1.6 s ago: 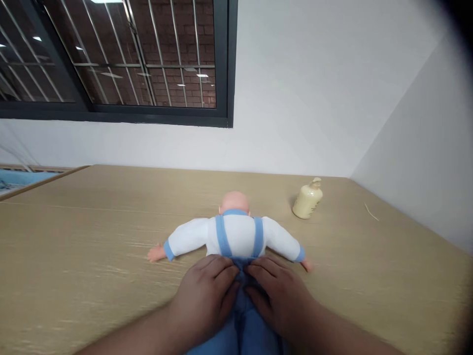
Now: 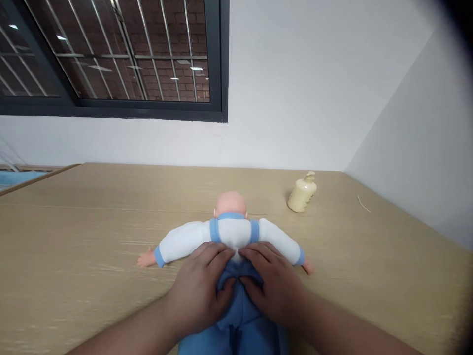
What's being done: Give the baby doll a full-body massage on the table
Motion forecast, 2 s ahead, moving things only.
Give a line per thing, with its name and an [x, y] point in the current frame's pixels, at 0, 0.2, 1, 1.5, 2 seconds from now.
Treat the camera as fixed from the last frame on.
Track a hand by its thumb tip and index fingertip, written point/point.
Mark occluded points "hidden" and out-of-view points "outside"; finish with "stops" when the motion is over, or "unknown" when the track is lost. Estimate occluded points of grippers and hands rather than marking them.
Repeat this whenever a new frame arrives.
left hand: [228, 277]/[237, 254] [229, 278]/[238, 254] [227, 281]/[236, 240] [228, 286]/[240, 248] [229, 286]/[240, 244]
right hand: [247, 279]/[239, 255] [247, 278]/[240, 256] [249, 278]/[240, 240] [251, 285]/[241, 249] [248, 286]/[242, 241]

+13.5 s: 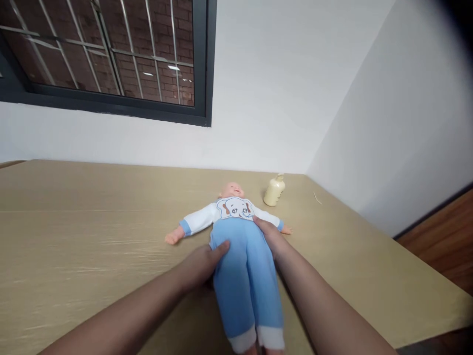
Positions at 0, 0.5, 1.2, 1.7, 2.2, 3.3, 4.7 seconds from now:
baby doll in blue and white outfit: [239, 240] [229, 245] [225, 244] [223, 244] stops
left hand: [229, 240]/[226, 254] [218, 231]/[206, 241] [213, 184]/[212, 192] unknown
right hand: [254, 215]/[244, 218] [246, 223]/[243, 230] [242, 194]/[242, 199] [228, 188]/[222, 187] [223, 192]/[222, 185] [223, 194]/[223, 188] [229, 195]/[225, 186]

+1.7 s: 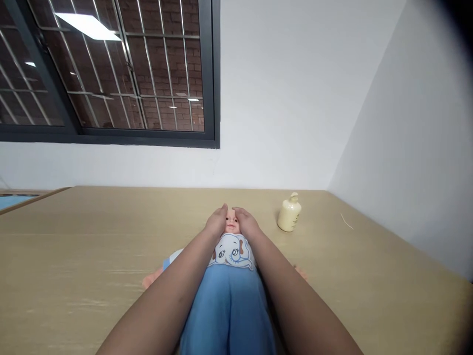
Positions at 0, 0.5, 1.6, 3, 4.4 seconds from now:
right hand: [237, 210]/[230, 210] [231, 216]/[230, 207] [230, 218]/[232, 211] [237, 219]/[233, 209] [230, 219]/[231, 210]

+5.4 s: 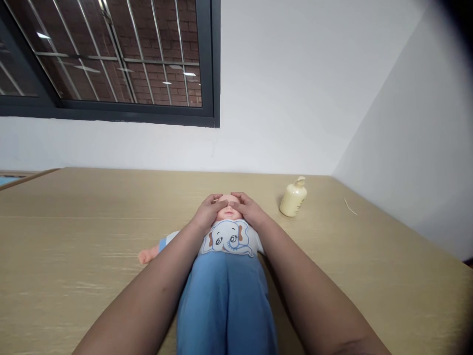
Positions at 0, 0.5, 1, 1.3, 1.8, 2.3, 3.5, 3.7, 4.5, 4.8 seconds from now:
left hand: [229, 201]/[225, 197] [226, 199]/[224, 197] [230, 202]/[225, 197] [229, 201]/[225, 197] [224, 200]/[225, 196] [229, 218]/[225, 193] [226, 220]/[223, 195] [224, 216]/[223, 195] stops
right hand: [232, 204]/[231, 194] [236, 201]/[231, 194] [231, 204]/[232, 194] [232, 201]/[232, 195] [235, 203]/[232, 193] [230, 224]/[234, 191] [233, 222]/[232, 196] [236, 213]/[236, 195] [234, 220]/[234, 195] [235, 215]/[233, 196]

